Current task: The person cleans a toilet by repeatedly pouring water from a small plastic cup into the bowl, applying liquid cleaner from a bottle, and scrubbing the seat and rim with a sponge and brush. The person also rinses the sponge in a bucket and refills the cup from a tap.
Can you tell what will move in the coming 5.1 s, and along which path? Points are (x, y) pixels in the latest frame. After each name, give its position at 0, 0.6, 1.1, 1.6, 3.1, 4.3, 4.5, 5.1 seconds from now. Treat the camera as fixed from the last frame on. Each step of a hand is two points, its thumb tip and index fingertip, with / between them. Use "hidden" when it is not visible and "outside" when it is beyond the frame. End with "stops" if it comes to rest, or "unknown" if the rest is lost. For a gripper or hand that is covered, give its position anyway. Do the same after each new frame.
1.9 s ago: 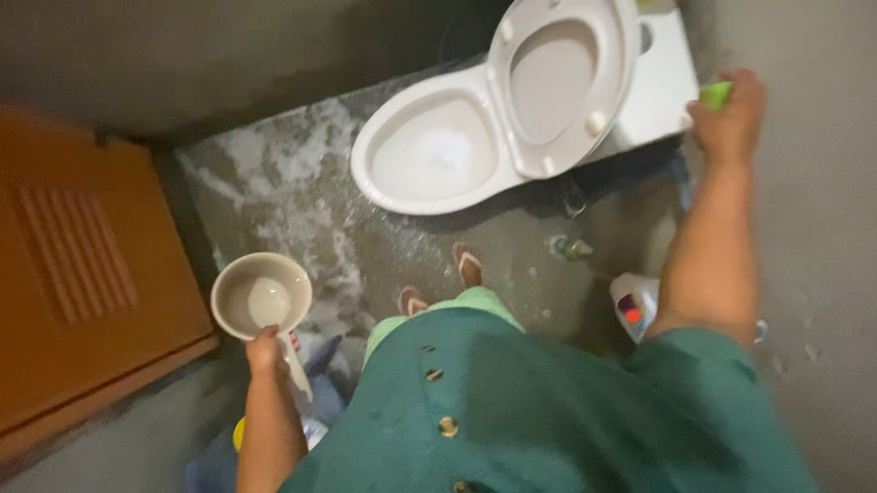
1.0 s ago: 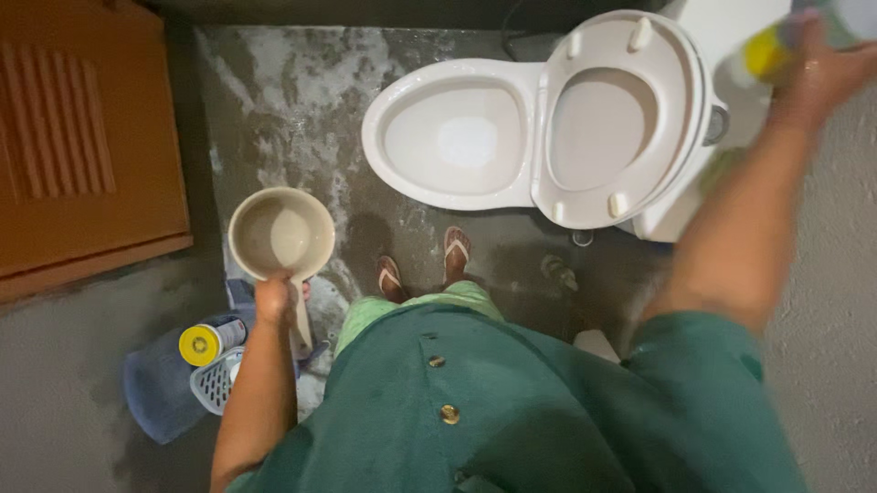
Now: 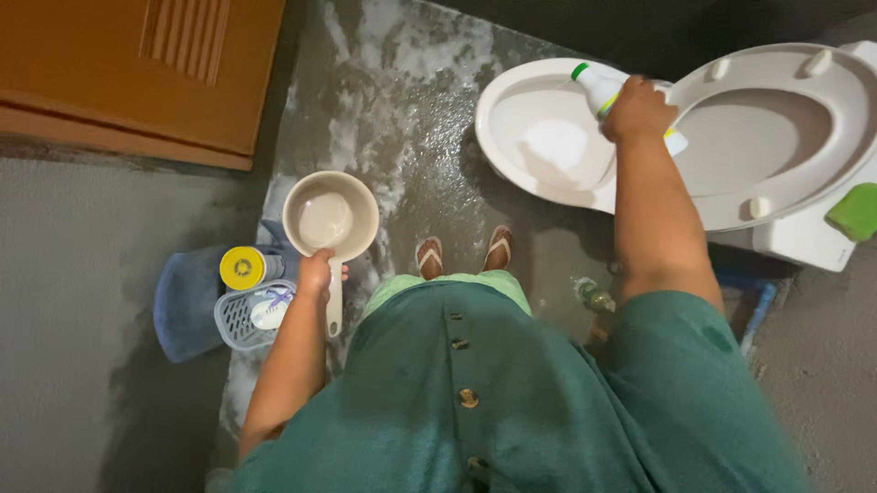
beige plastic water dipper: (330, 219) (329, 225) (348, 216) (359, 212) (497, 167) outside outside outside
white cleaner bottle with green cap and yellow liquid: (619, 104) (627, 89) (606, 153) (674, 110) hidden hidden hidden hidden
left hand: (332, 250)/(336, 248) (328, 254)/(334, 254) (344, 244)/(348, 246) (356, 240)/(358, 239) (475, 174)/(471, 186) outside outside (477, 471)/(483, 446)
right hand: (607, 131)/(636, 87) (612, 110)/(644, 78) (602, 165)/(624, 153) (659, 127)/(695, 114) (717, 346)/(745, 352) outside outside outside

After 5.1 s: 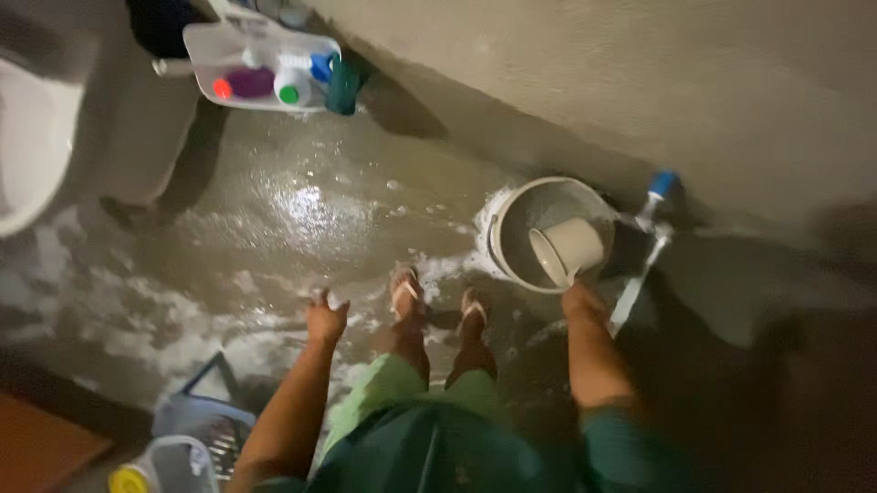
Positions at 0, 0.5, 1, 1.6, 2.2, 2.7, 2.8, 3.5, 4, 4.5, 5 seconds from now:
beige plastic water dipper: (567, 251) (541, 237) (518, 242) (133, 329) outside outside outside outside outside outside outside
left hand: (348, 301)/(325, 286) (362, 333)/(343, 326) (414, 304)/(404, 294) (191, 332)/(207, 320) outside outside outside outside outside outside outside
right hand: (569, 294)/(575, 289) (537, 263)/(542, 261) (529, 288)/(534, 291) (184, 380)/(199, 372) (21, 335)/(20, 341) outside outside outside outside outside outside

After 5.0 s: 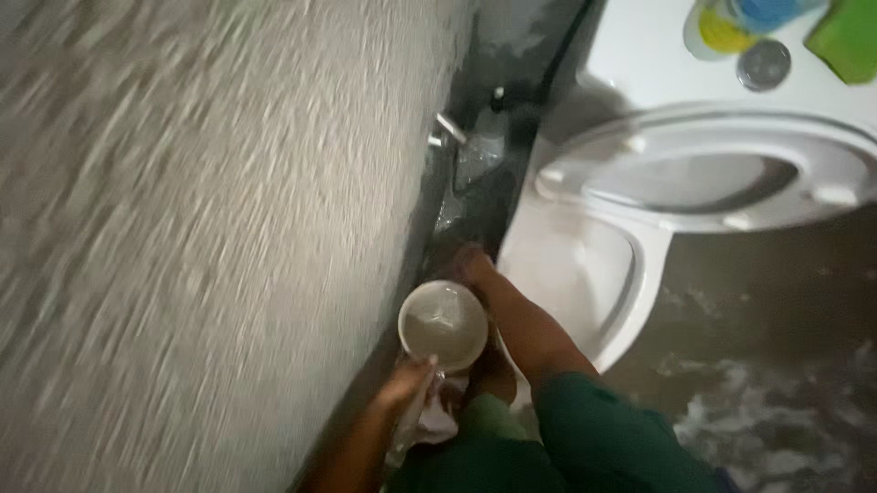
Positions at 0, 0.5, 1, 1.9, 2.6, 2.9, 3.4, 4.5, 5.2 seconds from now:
beige plastic water dipper: (443, 327) (436, 384) (439, 347) (440, 249) (454, 288) (455, 287) (434, 300) (442, 292) (428, 297)
white toilet brush with dark grip: (495, 112) (546, 134) (561, 176) (585, 241) (563, 218) (563, 262) (565, 268) (597, 189) (565, 194)
left hand: (434, 357)/(435, 372) (415, 413)/(416, 422) (418, 384)/(418, 388) (431, 283)/(428, 274) (456, 318)/(452, 315) (459, 321)/(452, 310) (437, 334)/(433, 330) (444, 328)/(438, 320) (436, 327)/(427, 320)
right hand: (453, 252)/(447, 254) (526, 154)/(543, 120) (526, 173)/(535, 166) (582, 284)/(589, 284) (558, 246)/(573, 235) (592, 298)/(585, 281) (586, 290)/(589, 283) (579, 194)/(580, 198) (575, 219)/(582, 214)

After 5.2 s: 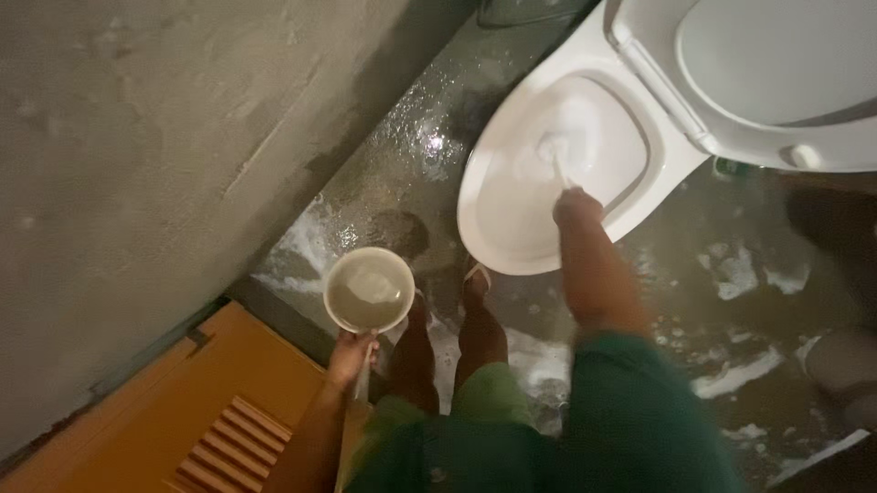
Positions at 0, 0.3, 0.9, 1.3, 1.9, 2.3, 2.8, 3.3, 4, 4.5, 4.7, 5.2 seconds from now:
beige plastic water dipper: (369, 292) (363, 302) (346, 329) (325, 328) (330, 311) (352, 293) (353, 301) (363, 306) (376, 272) (369, 299) stops
white toilet brush with dark grip: (562, 173) (608, 155) (558, 251) (530, 261) (544, 240) (547, 186) (536, 187) (520, 239) (561, 180) (517, 220) (568, 155) (560, 164)
left hand: (374, 332)/(365, 319) (370, 336)/(368, 329) (348, 372)/(343, 354) (331, 375)/(333, 363) (333, 355)/(333, 348) (353, 339)/(352, 334) (358, 343)/(355, 332) (363, 351)/(359, 338) (376, 320)/(375, 320) (372, 338)/(364, 321) (379, 333)/(376, 322) (377, 336)/(372, 323)
right hand: (569, 209)/(578, 203) (632, 184)/(642, 179) (622, 239)/(631, 229) (595, 259)/(603, 248) (582, 275)/(587, 264) (540, 222)/(544, 214) (529, 244)/(530, 246) (546, 291)/(551, 286) (558, 227)/(558, 219) (531, 238)/(529, 243) (558, 194)/(556, 202) (552, 224)/(555, 219)

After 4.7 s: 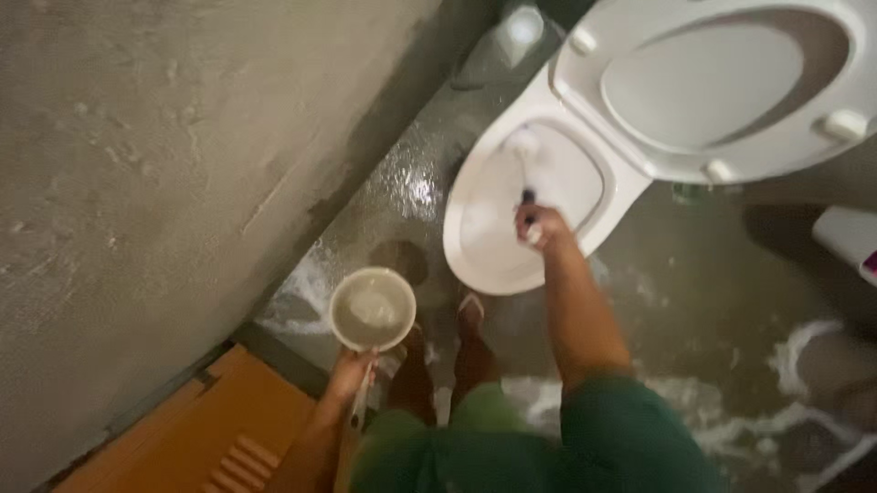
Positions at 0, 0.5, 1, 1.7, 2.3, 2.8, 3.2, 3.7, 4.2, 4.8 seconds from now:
beige plastic water dipper: (373, 311) (370, 312) (361, 315) (368, 310) (367, 310) (356, 321) (339, 346) (343, 328) (376, 311) (370, 306)
white toilet brush with dark grip: (526, 178) (520, 185) (523, 225) (528, 222) (532, 198) (596, 210) (500, 223) (508, 270) (492, 209) (514, 185)
left hand: (374, 344)/(371, 336) (372, 346)/(368, 336) (365, 352)/(360, 342) (370, 347)/(368, 341) (373, 346)/(365, 335) (364, 360)/(361, 351) (346, 387)/(340, 376) (351, 366)/(349, 360) (381, 336)/(379, 321) (371, 347)/(363, 334)
right hand: (522, 211)/(521, 217) (519, 236)/(521, 232) (552, 259)/(553, 255) (541, 263)/(543, 260) (538, 216)/(543, 218) (642, 241)/(654, 228) (525, 266)/(533, 258) (531, 277)/(538, 271) (484, 242)/(483, 245) (503, 235)/(503, 235)

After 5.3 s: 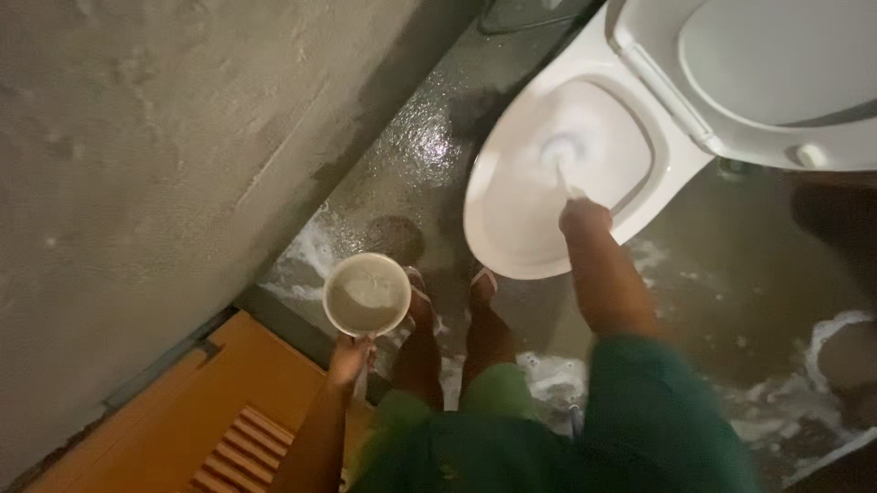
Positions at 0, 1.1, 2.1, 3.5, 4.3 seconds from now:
beige plastic water dipper: (366, 296) (374, 304) (375, 298) (298, 357) (532, 202)
white toilet brush with dark grip: (566, 182) (528, 231) (562, 197) (551, 278) (559, 168)
left hand: (371, 336)/(366, 324) (379, 346)/(366, 326) (382, 346)/(373, 327) (293, 421)/(287, 388) (481, 280)/(465, 212)
right hand: (576, 217)/(580, 215) (551, 263)/(548, 250) (566, 238)/(568, 232) (553, 329)/(558, 319) (541, 197)/(533, 200)

